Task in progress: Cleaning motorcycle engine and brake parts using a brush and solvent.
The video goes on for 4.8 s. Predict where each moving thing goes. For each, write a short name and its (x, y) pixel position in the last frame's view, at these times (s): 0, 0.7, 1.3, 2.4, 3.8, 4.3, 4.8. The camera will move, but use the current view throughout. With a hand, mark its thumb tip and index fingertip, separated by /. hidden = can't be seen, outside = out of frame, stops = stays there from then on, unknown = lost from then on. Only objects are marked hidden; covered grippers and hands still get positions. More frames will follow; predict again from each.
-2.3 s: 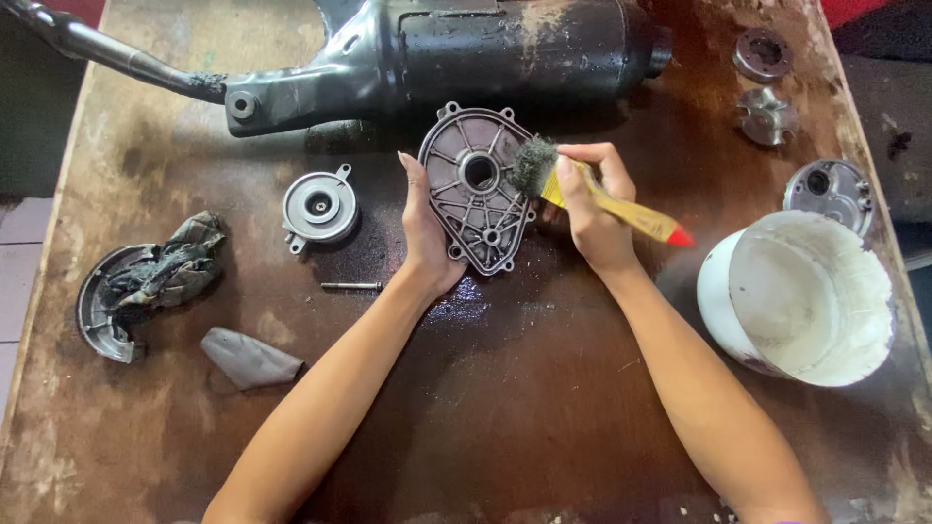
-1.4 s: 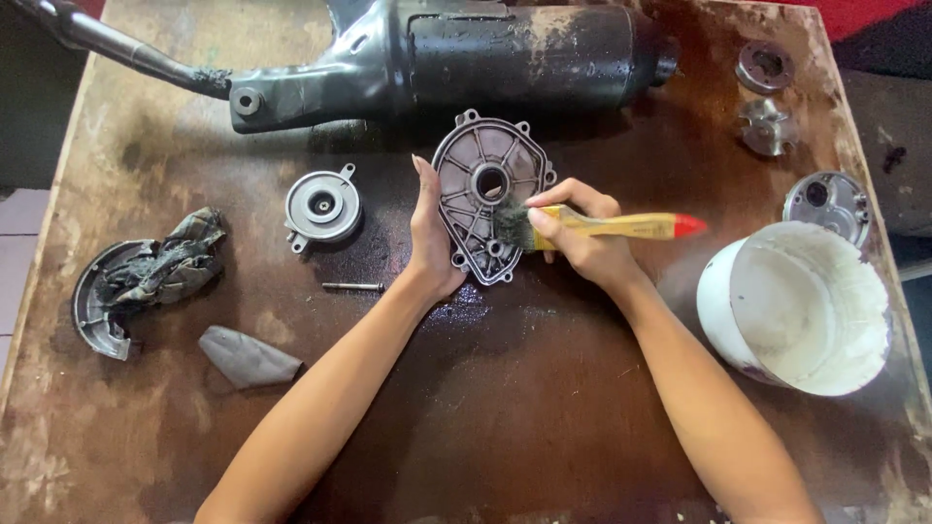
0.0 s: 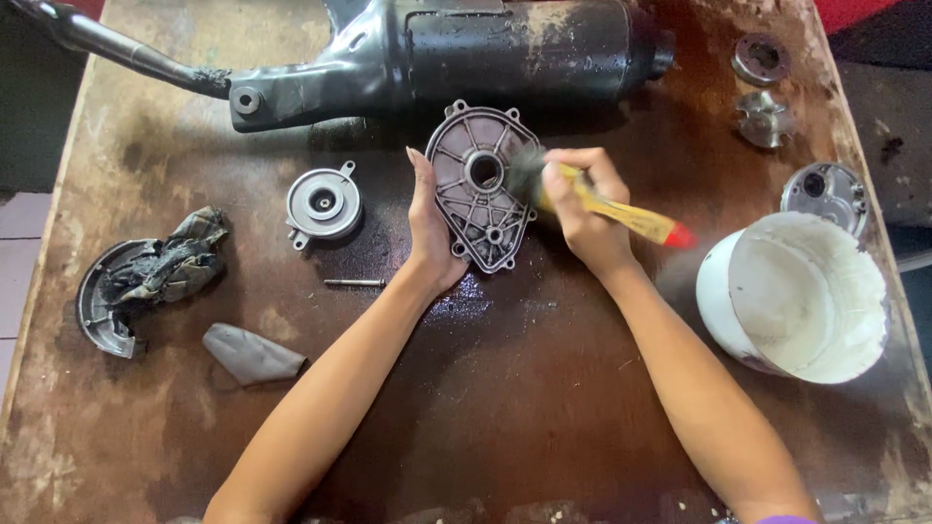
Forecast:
right hand: (554, 172)/(554, 163) (538, 197)/(537, 198) (549, 186)/(545, 189) (551, 175)/(562, 174) (535, 202)/(544, 199) (550, 189)/(557, 184) (553, 176)/(560, 173)

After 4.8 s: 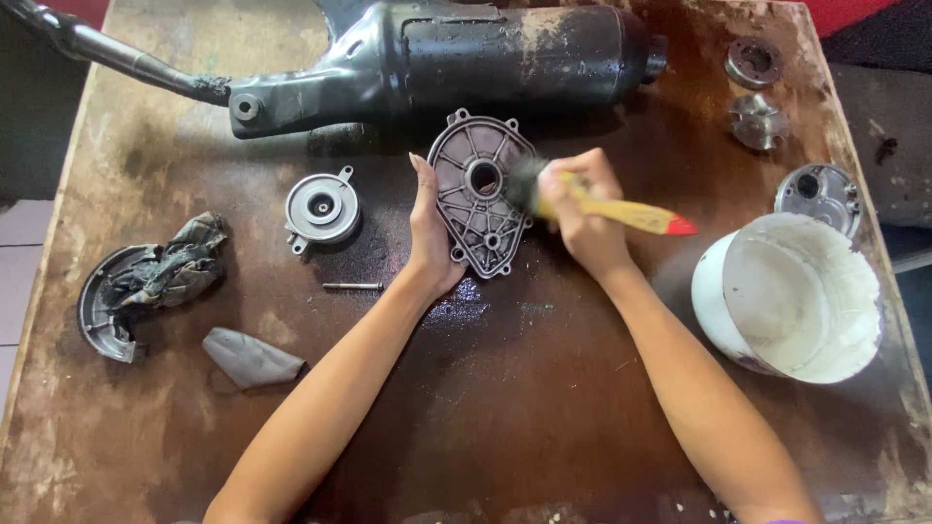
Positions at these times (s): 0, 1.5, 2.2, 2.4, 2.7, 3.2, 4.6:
yellow paintbrush with red tip: (597, 205) (574, 202) (555, 220) (561, 224) (574, 236) (586, 234) (594, 219)
left hand: (410, 160)/(476, 152) (428, 156)/(504, 164) (428, 168)/(498, 174) (420, 161)/(483, 160) (406, 164)/(467, 153) (396, 162)/(471, 147) (402, 170)/(457, 157)
right hand: (550, 178)/(557, 175) (511, 173)/(517, 167) (486, 220)/(487, 210) (503, 208)/(503, 198) (520, 225)/(519, 220) (527, 229)/(528, 230) (541, 198)/(542, 198)

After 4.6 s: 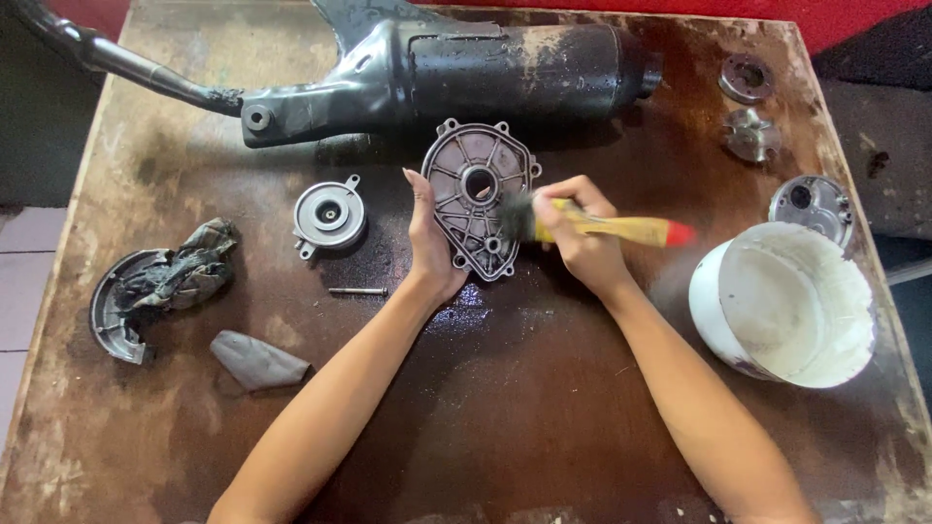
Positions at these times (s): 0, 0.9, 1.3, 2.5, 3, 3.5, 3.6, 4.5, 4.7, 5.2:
ribbed silver metal gearbox cover: (479, 198) (483, 199) (487, 200) (482, 201) (485, 201) (486, 200) (482, 201) (492, 202) (487, 204) (502, 210)
yellow paintbrush with red tip: (591, 224) (589, 226) (594, 217) (583, 228) (590, 218) (584, 224) (576, 236) (590, 227) (584, 236) (562, 255)
left hand: (406, 177)/(459, 165) (409, 174)/(464, 165) (415, 172)/(480, 164) (409, 171)/(478, 162) (411, 172)/(474, 163) (416, 170)/(478, 163) (417, 169)/(473, 160) (434, 172)/(480, 162) (406, 172)/(476, 160) (436, 174)/(496, 170)
right hand: (541, 204)/(541, 204) (538, 202)/(540, 196) (541, 203)/(542, 199) (531, 203)/(536, 196) (548, 185)/(551, 176) (535, 196)/(539, 184) (524, 213)/(527, 197) (546, 197)/(545, 191) (529, 220)/(528, 218) (497, 248)/(492, 237)

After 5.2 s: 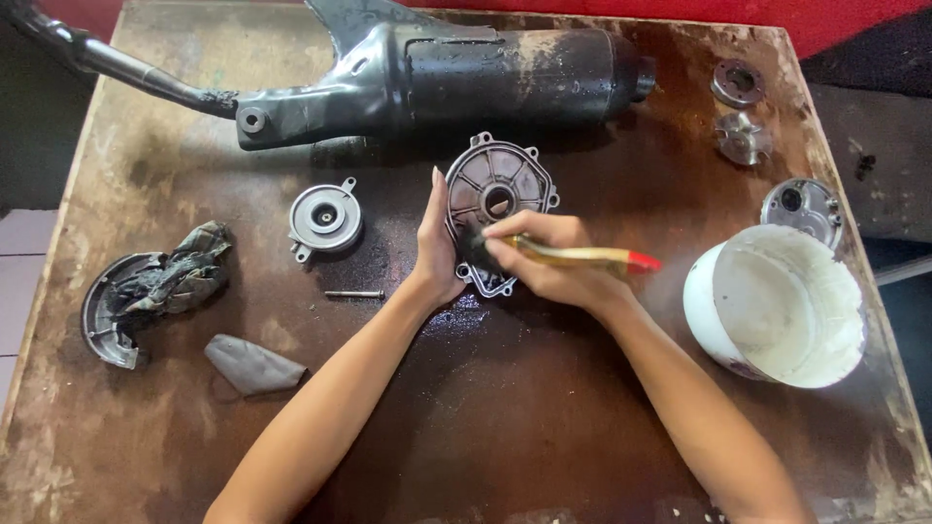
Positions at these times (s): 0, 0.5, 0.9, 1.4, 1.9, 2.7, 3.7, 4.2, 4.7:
ribbed silver metal gearbox cover: (498, 210) (498, 217) (470, 192) (471, 192) (476, 197) stops
yellow paintbrush with red tip: (558, 255) (549, 211) (572, 247) (600, 237) (597, 230) (595, 225) (587, 230) (588, 231) (583, 243)
left hand: (432, 174)/(492, 170) (435, 175)/(512, 181) (404, 171)/(465, 151) (405, 170)/(466, 152) (410, 174)/(464, 156) (416, 174)/(460, 157) (411, 172)/(468, 158) (415, 174)/(463, 159) (419, 172)/(472, 158)
right hand: (493, 248)/(488, 237) (482, 207)/(477, 195) (513, 233)/(510, 225) (556, 202)/(553, 202) (552, 198)/(550, 198) (557, 190)/(557, 190) (535, 218)/(534, 216) (532, 224)/(535, 223) (527, 234)/(529, 227)

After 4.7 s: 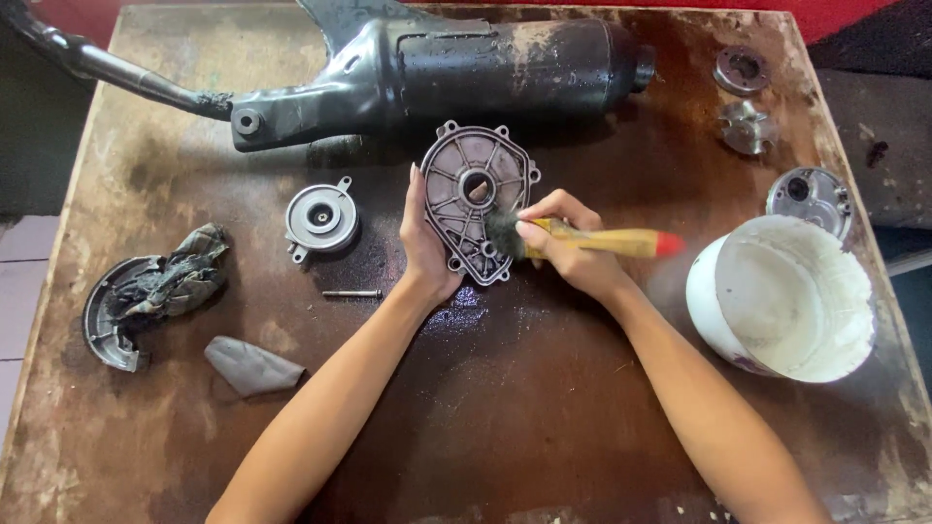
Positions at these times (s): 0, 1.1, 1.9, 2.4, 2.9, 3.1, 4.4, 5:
ribbed silver metal gearbox cover: (478, 199) (480, 201) (482, 202) (485, 198) (485, 200) (485, 204) (501, 208) (493, 212)
yellow paintbrush with red tip: (581, 239) (582, 235) (581, 243) (587, 229) (590, 222) (580, 234) (573, 239) (556, 204)
left hand: (413, 171)/(467, 156) (413, 171)/(468, 156) (415, 170)/(471, 156) (419, 170)/(468, 156) (420, 173)/(460, 159) (419, 172)/(475, 160) (436, 172)/(497, 169) (433, 173)/(502, 169)
right hand: (524, 230)/(526, 223) (524, 226)/(525, 219) (520, 233)/(526, 214) (538, 203)/(549, 186) (544, 191)/(549, 179) (528, 216)/(529, 206) (502, 229)/(498, 220) (494, 182)/(496, 170)

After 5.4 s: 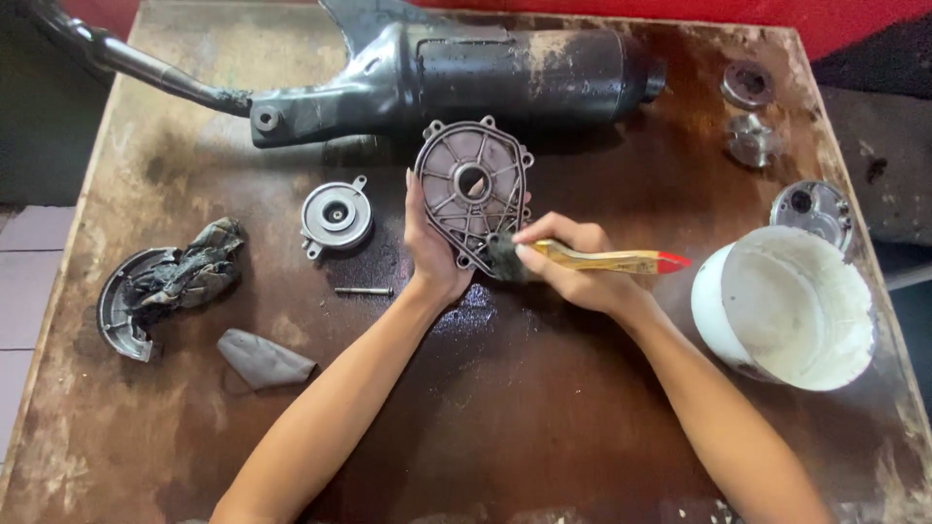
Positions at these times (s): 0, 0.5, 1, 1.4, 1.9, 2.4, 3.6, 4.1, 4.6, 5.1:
ribbed silver metal gearbox cover: (470, 195) (479, 198) (491, 201) (490, 197) (485, 195) (495, 194) (486, 197) (477, 191) stops
yellow paintbrush with red tip: (582, 261) (593, 265) (588, 254) (597, 242) (803, 234) (792, 244) (602, 228) (606, 221) (604, 231) (605, 232)
left hand: (409, 173)/(479, 150) (410, 172)/(478, 150) (425, 173)/(475, 155) (426, 172)/(479, 158) (427, 163)/(501, 151) (438, 161)/(507, 152) (428, 175)/(475, 157) (415, 172)/(475, 154) (410, 172)/(467, 151) (418, 173)/(470, 153)
right hand: (524, 252)/(523, 242) (531, 252)/(527, 245) (528, 237)/(525, 225) (552, 205)/(551, 196) (750, 224)/(776, 219) (704, 206)/(720, 201) (543, 211)/(543, 209) (546, 207)/(547, 210) (543, 213)/(546, 210) (545, 215)/(546, 213)

